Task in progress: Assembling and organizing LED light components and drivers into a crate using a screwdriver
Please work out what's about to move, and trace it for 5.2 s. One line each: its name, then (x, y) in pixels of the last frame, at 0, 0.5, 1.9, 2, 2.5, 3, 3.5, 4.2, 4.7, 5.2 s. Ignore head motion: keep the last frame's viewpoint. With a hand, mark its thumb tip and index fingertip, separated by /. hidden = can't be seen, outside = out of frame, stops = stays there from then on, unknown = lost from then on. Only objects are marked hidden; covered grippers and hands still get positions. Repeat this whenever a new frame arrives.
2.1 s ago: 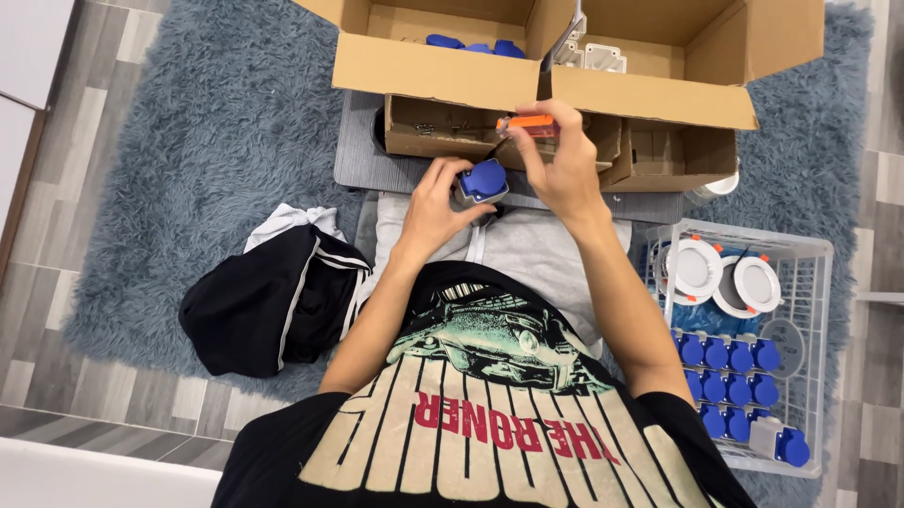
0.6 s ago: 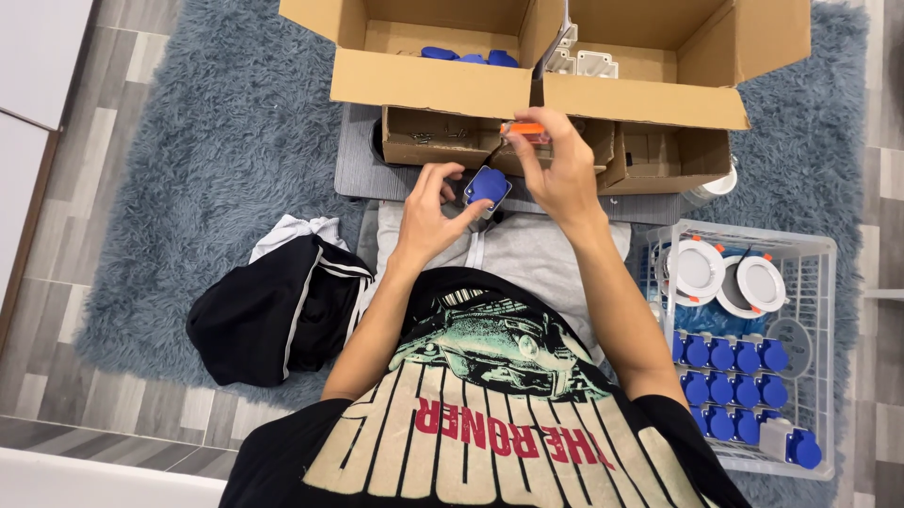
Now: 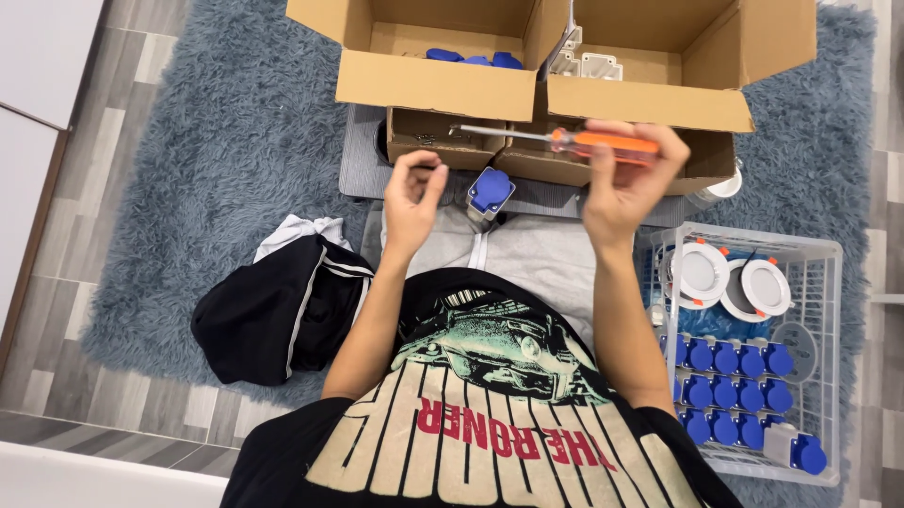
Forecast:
orange-handled screwdriver: (572, 141) (582, 168) (627, 167) (632, 170) (591, 160) (586, 135) (558, 134) (544, 126) (552, 130) (553, 126)
small metal screw: (452, 128) (441, 167) (502, 200) (510, 205) (511, 198) (515, 179) hidden hidden hidden hidden
left hand: (444, 171)/(437, 155) (446, 174)/(445, 152) (497, 223)/(497, 188) (498, 222)/(498, 179) (504, 216)/(502, 173) stops
right hand: (600, 139)/(636, 124) (631, 165)/(662, 147) (655, 164)/(740, 121) (656, 165)/(741, 122) (604, 153)/(667, 108) (597, 132)/(648, 79) (569, 138)/(587, 68) (553, 137)/(547, 58) (523, 109)/(553, 57) (537, 124)/(545, 65)

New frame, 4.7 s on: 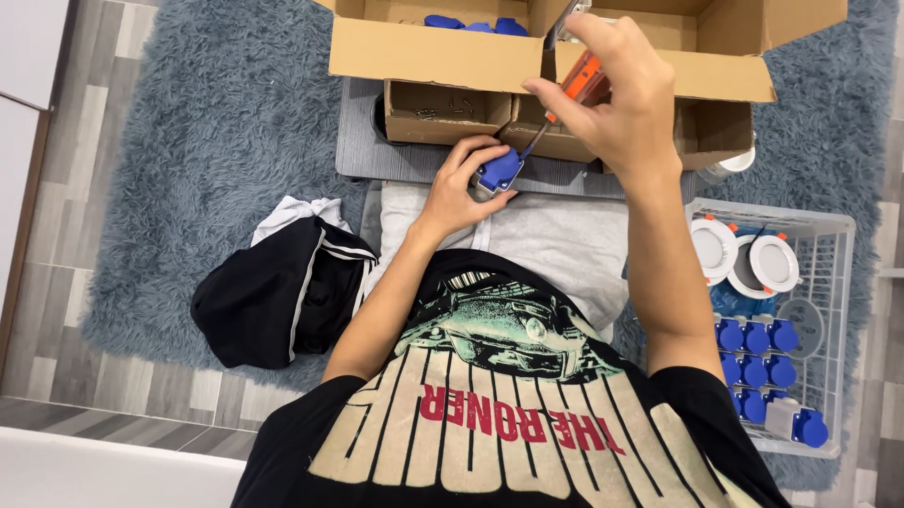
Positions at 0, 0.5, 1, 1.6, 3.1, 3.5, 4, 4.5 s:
right hand: (533, 79)/(568, 19) (548, 95)/(559, 28) (579, 122)/(570, 29) (550, 91)/(561, 26) (567, 110)/(564, 28) (546, 85)/(567, 32) (576, 128)/(568, 33) (544, 92)/(563, 29)

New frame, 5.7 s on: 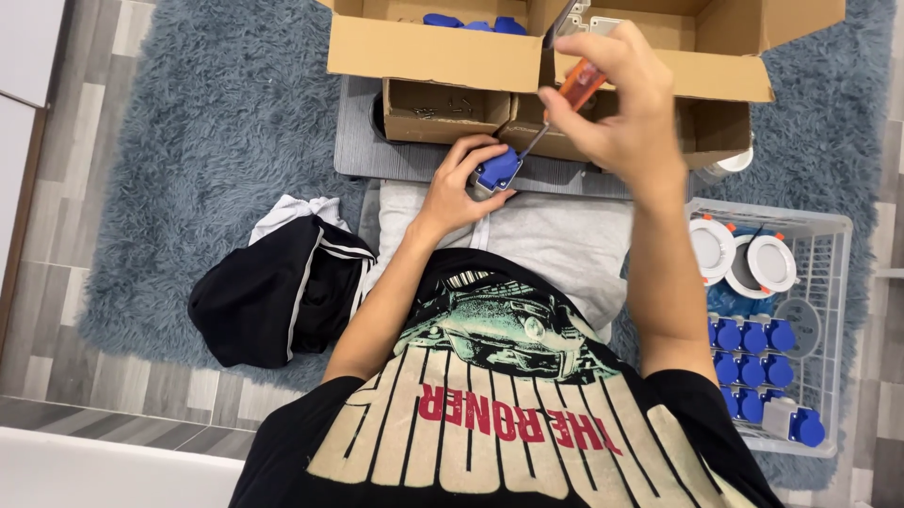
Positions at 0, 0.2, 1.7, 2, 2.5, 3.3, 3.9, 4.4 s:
orange-handled screwdriver: (565, 100) (570, 108) (522, 248) (521, 234) (534, 249) stops
white socket box with blue cap: (497, 171) (495, 171) (497, 170) (497, 171) (543, 213) (528, 229) (538, 211) (548, 219)
left hand: (509, 193)/(504, 148) (509, 193)/(503, 148) (511, 192)/(499, 142) (509, 195)/(496, 145) (537, 237)/(546, 197) (518, 219)/(530, 185) (529, 239)/(530, 188) (525, 233)/(533, 185)
right hand: (546, 93)/(562, 41) (541, 75)/(577, 33) (504, 253)/(503, 228) (520, 243)/(518, 222) (523, 230)/(569, 180) (518, 259)/(546, 205) (548, 227)/(560, 187) (541, 244)/(568, 197)

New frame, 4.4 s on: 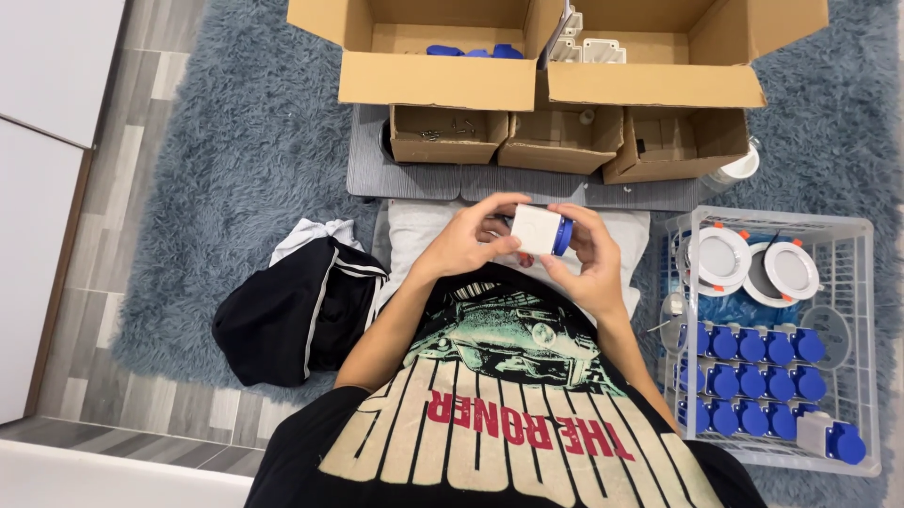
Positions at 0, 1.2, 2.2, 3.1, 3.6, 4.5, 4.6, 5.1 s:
left hand: (519, 245)/(526, 200) (520, 252)/(524, 197) (522, 270)/(526, 204) (515, 249)/(520, 203) (524, 261)/(527, 210) (517, 246)/(520, 203) (519, 260)/(520, 203) (523, 264)/(524, 205)
right hand: (535, 255)/(558, 209) (530, 257)/(560, 204) (543, 245)/(555, 204) (529, 256)/(549, 210) (546, 240)/(556, 199) (519, 261)/(547, 212) (536, 254)/(557, 198) (529, 255)/(545, 210)

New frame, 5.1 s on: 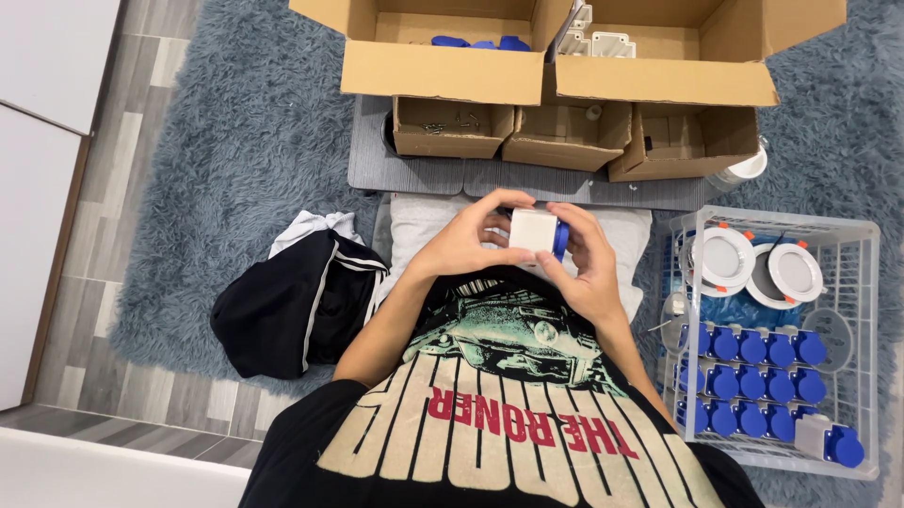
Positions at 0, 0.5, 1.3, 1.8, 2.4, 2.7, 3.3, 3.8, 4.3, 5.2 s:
orange-handled screwdriver: (530, 245) (530, 245) (530, 245) (530, 245) (530, 245) (530, 245) (561, 242) (525, 243) (521, 243) (520, 237)
white socket box with blue cap: (538, 234) (527, 233) (534, 228) (537, 227) (540, 236) (599, 223) (883, 323) (771, 411) (774, 430) (782, 418)
left hand: (528, 262)/(530, 203) (520, 239)/(530, 206) (525, 256)/(525, 194) (522, 255)/(527, 199) (512, 226)/(525, 221) (524, 260)/(525, 217) (522, 258)/(533, 227) (523, 255)/(526, 226) (521, 254)/(526, 226) (445, 25)/outside
right hand: (535, 253)/(552, 208) (525, 261)/(544, 215) (530, 254)/(551, 209) (529, 258)/(555, 206) (527, 262)/(556, 216) (559, 254)/(580, 212) (852, 339)/(900, 322) (763, 418)/(790, 403) (772, 434)/(797, 425) (743, 362)/(781, 373)

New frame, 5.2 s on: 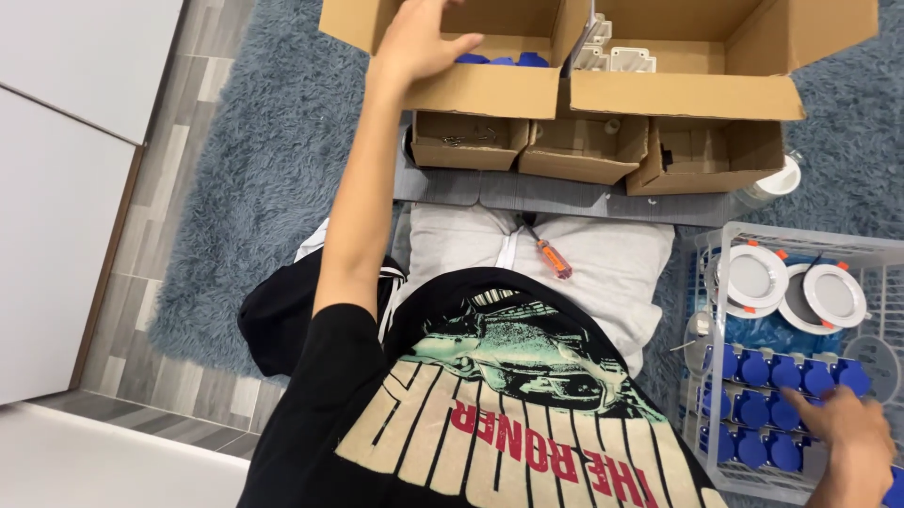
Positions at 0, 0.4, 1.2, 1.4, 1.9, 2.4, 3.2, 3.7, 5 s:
blue socket cap with black insert: hidden hidden (472, 21) (484, 7) (492, 167) (519, 204) (521, 200) (520, 195) (512, 189)
thin black gasket: hidden hidden hidden hidden hidden hidden (671, 136) (621, 184) (482, 214)
left hand: (474, 40)/(457, 4) (480, 67)/(444, 46) (476, 57)/(474, 17) (494, 23)/outside (503, 206)/(503, 148) (525, 230)/(536, 186) (514, 216)/(533, 190) (530, 217)/(540, 183) (461, 218)/(458, 209)
right hand: (787, 390)/(831, 404) (719, 329)/(748, 323) (690, 212)/(706, 189) (700, 164)/(700, 144) (661, 147)/(669, 139) (679, 155)/(690, 150) (694, 146)/(694, 132) (638, 190)/(636, 183) (468, 409)/(447, 404)

